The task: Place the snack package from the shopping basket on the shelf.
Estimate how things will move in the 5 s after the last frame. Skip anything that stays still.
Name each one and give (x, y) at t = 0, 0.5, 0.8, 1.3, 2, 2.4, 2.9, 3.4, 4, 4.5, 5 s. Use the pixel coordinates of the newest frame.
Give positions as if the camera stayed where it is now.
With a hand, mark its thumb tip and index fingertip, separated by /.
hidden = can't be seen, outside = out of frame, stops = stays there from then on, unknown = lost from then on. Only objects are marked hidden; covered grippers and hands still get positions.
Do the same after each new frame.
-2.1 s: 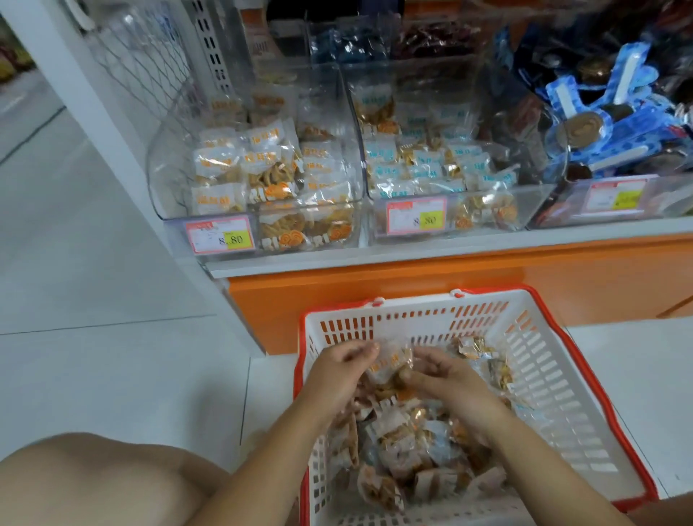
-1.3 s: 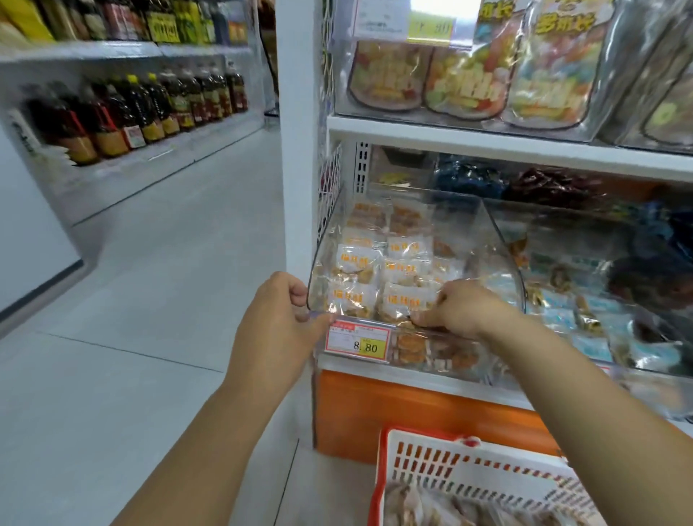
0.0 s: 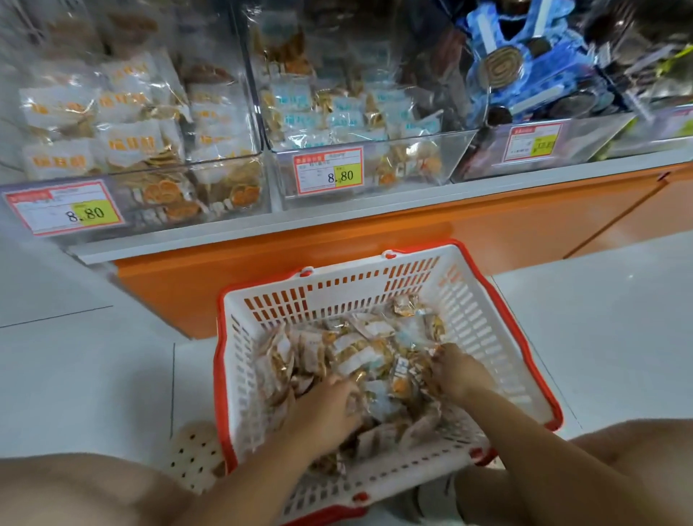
clear snack packet with teal lettering: hidden (333, 372) (336, 362) (346, 366) (344, 344) (322, 314) (165, 14) (326, 32) (285, 67) stops
left hand: (364, 408)/(366, 390) (339, 343)/(348, 348) (322, 334)/(329, 328) (341, 342)/(338, 336) (324, 338)/(329, 328) (293, 319)/(297, 304) (19, 144)/(3, 102) (244, 97)/(205, 13) (276, 107)/(227, 16) (282, 121)/(271, 70) (342, 399)/(336, 372)
right hand: (431, 365)/(440, 352) (361, 379)/(335, 349) (348, 349)/(344, 356) (359, 344)/(358, 343) (366, 332)/(358, 338) (325, 328)/(340, 331) (215, 47)/(247, 40) (336, 33)/(351, 23) (279, 77)/(293, 45) (358, 18)/outside (402, 390)/(401, 357)

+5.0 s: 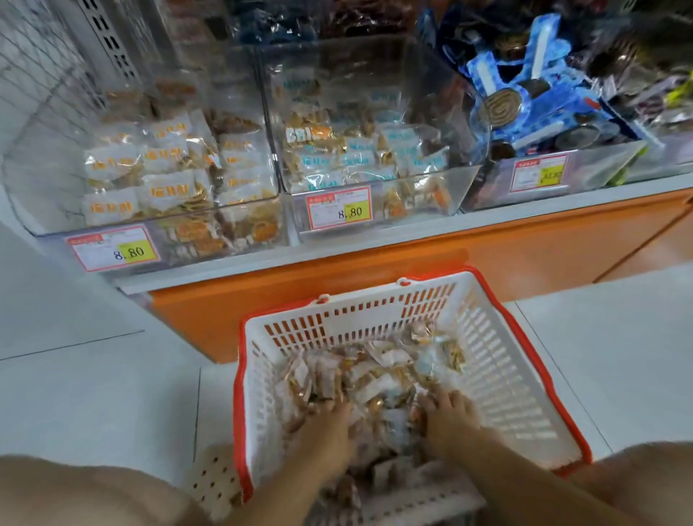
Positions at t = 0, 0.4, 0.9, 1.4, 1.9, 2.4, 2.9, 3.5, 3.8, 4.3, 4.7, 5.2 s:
clear snack packet with orange lettering: hidden hidden (366, 384) (366, 385) (363, 366) (283, 283) (209, 60) (229, 98) (235, 101) stops
left hand: (359, 429)/(354, 401) (365, 428)/(354, 401) (364, 377)/(370, 372) (348, 367)/(359, 367) (335, 371)/(337, 361) (242, 291)/(251, 288) (75, 213)/outside (108, 240)/(25, 157) (106, 235)/(15, 151) (200, 250)/(187, 206) (351, 398)/(351, 374) (345, 417)/(340, 402)
right hand: (422, 422)/(420, 387) (439, 408)/(432, 377) (387, 381)/(384, 354) (391, 364)/(378, 369) (379, 349)/(367, 351) (302, 282)/(295, 251) (216, 37)/(223, 23) (233, 84)/(228, 70) (232, 81)/(224, 72) (263, 114)/(242, 81) (412, 382)/(409, 367) (392, 383)/(392, 357)

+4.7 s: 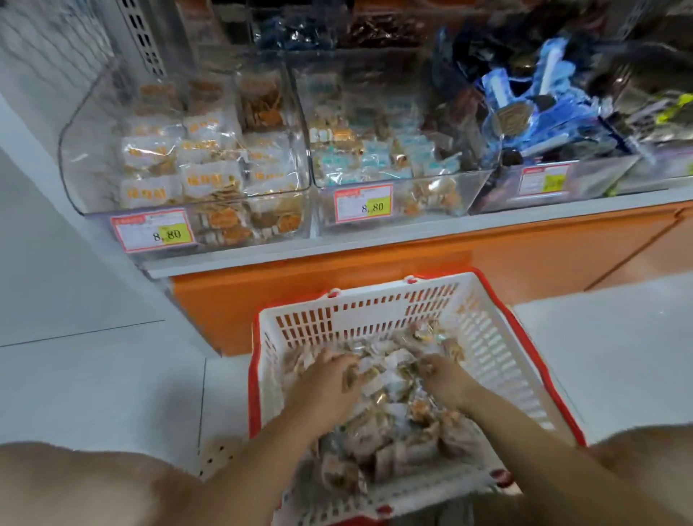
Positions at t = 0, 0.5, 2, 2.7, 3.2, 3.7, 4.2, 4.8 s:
clear snack packet with orange lettering: hidden (370, 373) (380, 343) (347, 241) (254, 75) (257, 101) (266, 111) (264, 112)
left hand: (363, 384)/(361, 362) (354, 405)/(348, 391) (358, 354)/(358, 341) (312, 258)/(303, 228) (173, 191)/(144, 131) (173, 201)/(144, 143) (173, 202)/(146, 147) (285, 280)/(286, 243)
right hand: (418, 374)/(414, 360) (396, 376)/(396, 352) (406, 326)/(395, 334) (361, 251)/(363, 208) (256, 64)/(253, 37) (259, 101)/(249, 72) (274, 90)/(258, 70) (397, 229)/(389, 200)

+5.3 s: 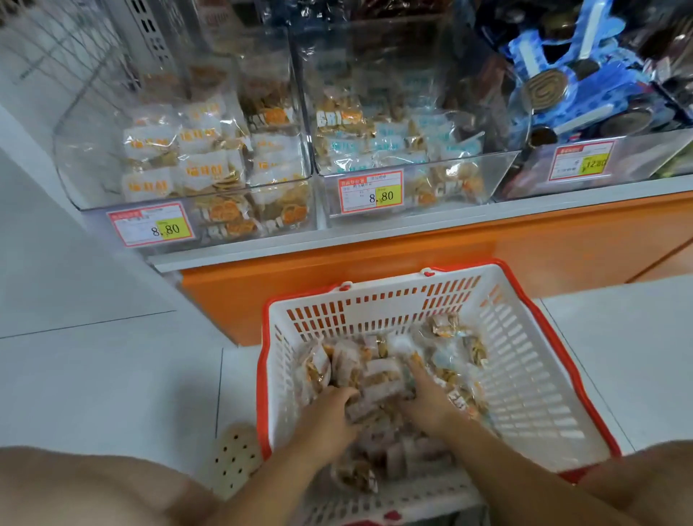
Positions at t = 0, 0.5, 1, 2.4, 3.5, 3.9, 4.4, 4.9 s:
clear snack packet with orange lettering: (381, 382) (377, 369) (392, 370) (274, 95) (265, 113) (268, 123) stops
clear snack packet with orange lettering: hidden hidden hidden hidden hidden hidden (397, 427) (394, 386)
left hand: (370, 423)/(364, 388) (365, 385)/(353, 372) (380, 375)/(381, 366) (133, 219)/(101, 177) (132, 208)/(88, 163) (334, 344)/(337, 316) (377, 426)/(378, 424) (378, 371)/(380, 364)
right hand: (390, 396)/(403, 353) (385, 367)/(376, 367) (401, 348)/(398, 371) (263, 76)/(274, 71) (252, 68)/(241, 49) (401, 278)/(391, 265) (425, 445)/(431, 441) (413, 388)/(397, 367)

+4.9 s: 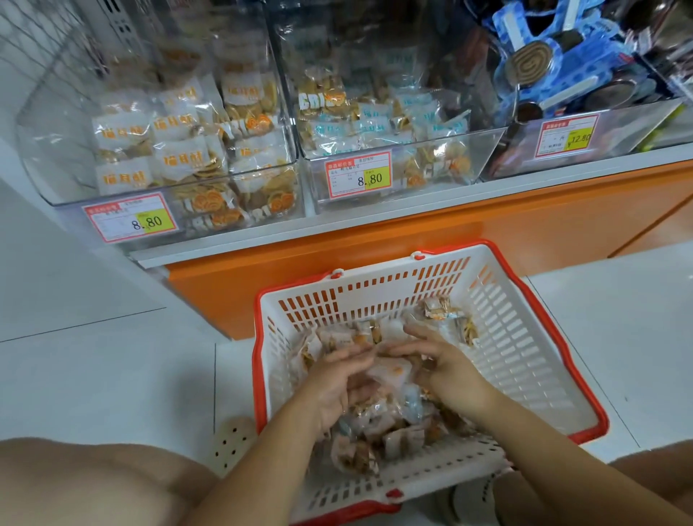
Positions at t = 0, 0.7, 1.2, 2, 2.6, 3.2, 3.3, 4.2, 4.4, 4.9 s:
clear snack packet with orange lettering: (390, 369) (389, 341) (391, 339) (295, 180) (249, 63) (256, 118) (260, 120) (250, 121) stops
left hand: (373, 356)/(375, 348) (382, 359)/(381, 351) (375, 356)/(376, 344) (226, 195)/(225, 163) (93, 208)/(53, 161) (103, 213)/(68, 168) (103, 213)/(67, 167) (367, 379)/(367, 359) (369, 401)/(365, 383) (364, 396)/(358, 379)
right hand: (408, 370)/(392, 351) (412, 341)/(410, 347) (399, 358)/(404, 351) (302, 138)/(303, 123) (254, 39)/(256, 29) (234, 125)/(218, 79) (235, 126)/(224, 83) (435, 378)/(443, 348) (419, 399)/(427, 351) (399, 378)/(399, 340)

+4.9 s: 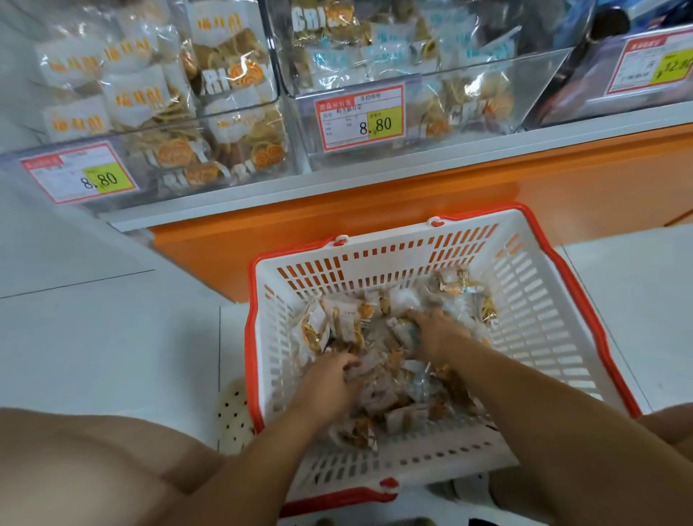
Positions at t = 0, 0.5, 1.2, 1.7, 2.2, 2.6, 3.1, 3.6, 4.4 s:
clear snack packet with teal lettering: (398, 334) (403, 313) (422, 333) (409, 197) outside (324, 21) stops
clear snack packet with teal lettering: hidden hidden hidden hidden hidden hidden hidden (410, 323) (402, 308)
left hand: (367, 372)/(362, 353) (401, 344)/(371, 320) (406, 336)/(408, 321) (384, 209)/(383, 180) (281, 42)/outside (281, 39)/outside (379, 280)/(388, 251) (376, 342)/(372, 316) (390, 327)/(390, 320)
right hand: (407, 352)/(411, 311) (404, 309)/(420, 315) (435, 295)/(420, 318) (400, 214)/(415, 177) (321, 3)/outside (315, 27)/outside (501, 252)/(500, 251) (445, 318)/(443, 321) (423, 283)/(438, 303)

